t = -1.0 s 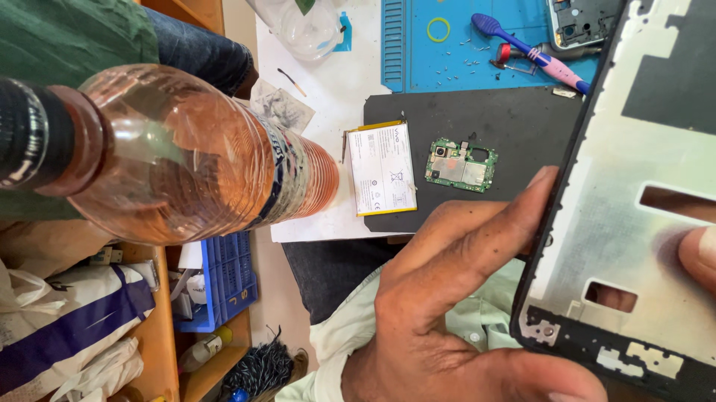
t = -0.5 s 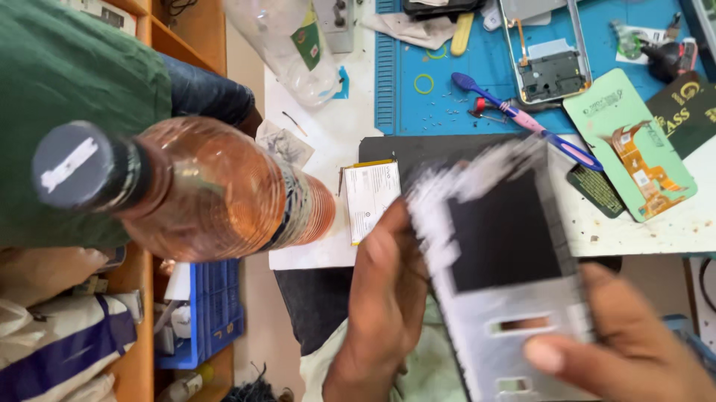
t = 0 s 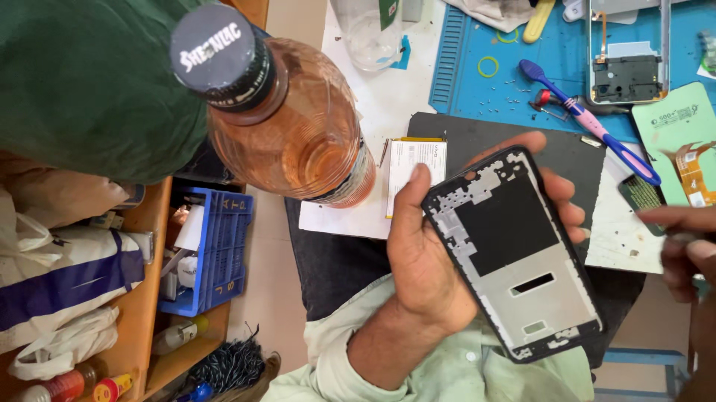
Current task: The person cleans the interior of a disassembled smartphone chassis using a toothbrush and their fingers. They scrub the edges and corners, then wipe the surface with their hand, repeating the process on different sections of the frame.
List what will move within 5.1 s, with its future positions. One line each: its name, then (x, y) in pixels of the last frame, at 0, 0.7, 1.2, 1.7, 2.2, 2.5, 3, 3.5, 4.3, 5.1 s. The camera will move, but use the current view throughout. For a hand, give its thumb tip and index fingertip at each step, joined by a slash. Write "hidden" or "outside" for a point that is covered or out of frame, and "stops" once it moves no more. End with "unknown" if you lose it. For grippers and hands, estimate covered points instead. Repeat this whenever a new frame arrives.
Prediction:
black and silver smartphone chassis: (514, 255) (506, 238) (493, 222) (492, 222) (483, 220) (479, 219) (479, 215) (480, 216) (481, 226) (495, 245)
thin metal scraper blade: hidden (540, 233) (490, 259) (489, 256) (489, 253) hidden hidden hidden hidden hidden
left hand: (414, 169)/(523, 168) (426, 202)/(506, 173) (429, 200)/(504, 178) (429, 210)/(512, 188) (424, 213)/(504, 190) (420, 214)/(499, 192) (426, 208)/(496, 191) (427, 207)/(496, 188) (439, 204)/(508, 195) (452, 194)/(518, 189)
right hand: (694, 228)/(657, 216) (525, 241)/(525, 215) (469, 248)/(489, 224) (477, 233)/(491, 232) (463, 237)/(484, 224) (445, 247)/(466, 232) (456, 237)/(472, 227) (456, 239)/(470, 227) (456, 263)/(466, 248) (472, 230)/(489, 219)

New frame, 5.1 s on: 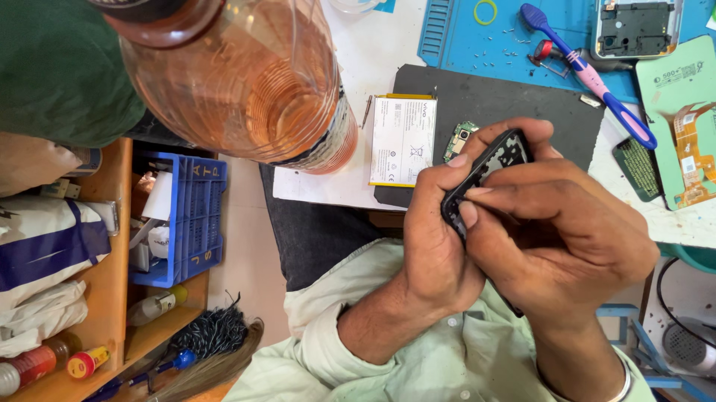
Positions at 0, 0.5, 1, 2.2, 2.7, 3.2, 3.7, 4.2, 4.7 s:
black and silver smartphone chassis: (498, 218) (493, 256) (430, 353) (440, 368) (438, 369) (439, 369) (437, 368) (442, 372) (447, 374)
left hand: (452, 159)/(527, 154) (462, 171)/(527, 178) (416, 262)/(448, 276) (427, 281)/(466, 291) (424, 280)/(464, 288) (422, 283)/(457, 293) (421, 278)/(459, 288) (428, 284)/(459, 295) (437, 286)/(463, 295)
right hand: (474, 201)/(496, 188) (469, 223)/(479, 205) (414, 289)/(423, 278) (423, 295)/(437, 293) (421, 296)/(437, 298) (420, 303)/(432, 296) (419, 298)/(435, 296) (419, 306)/(434, 301) (432, 322)/(444, 313)

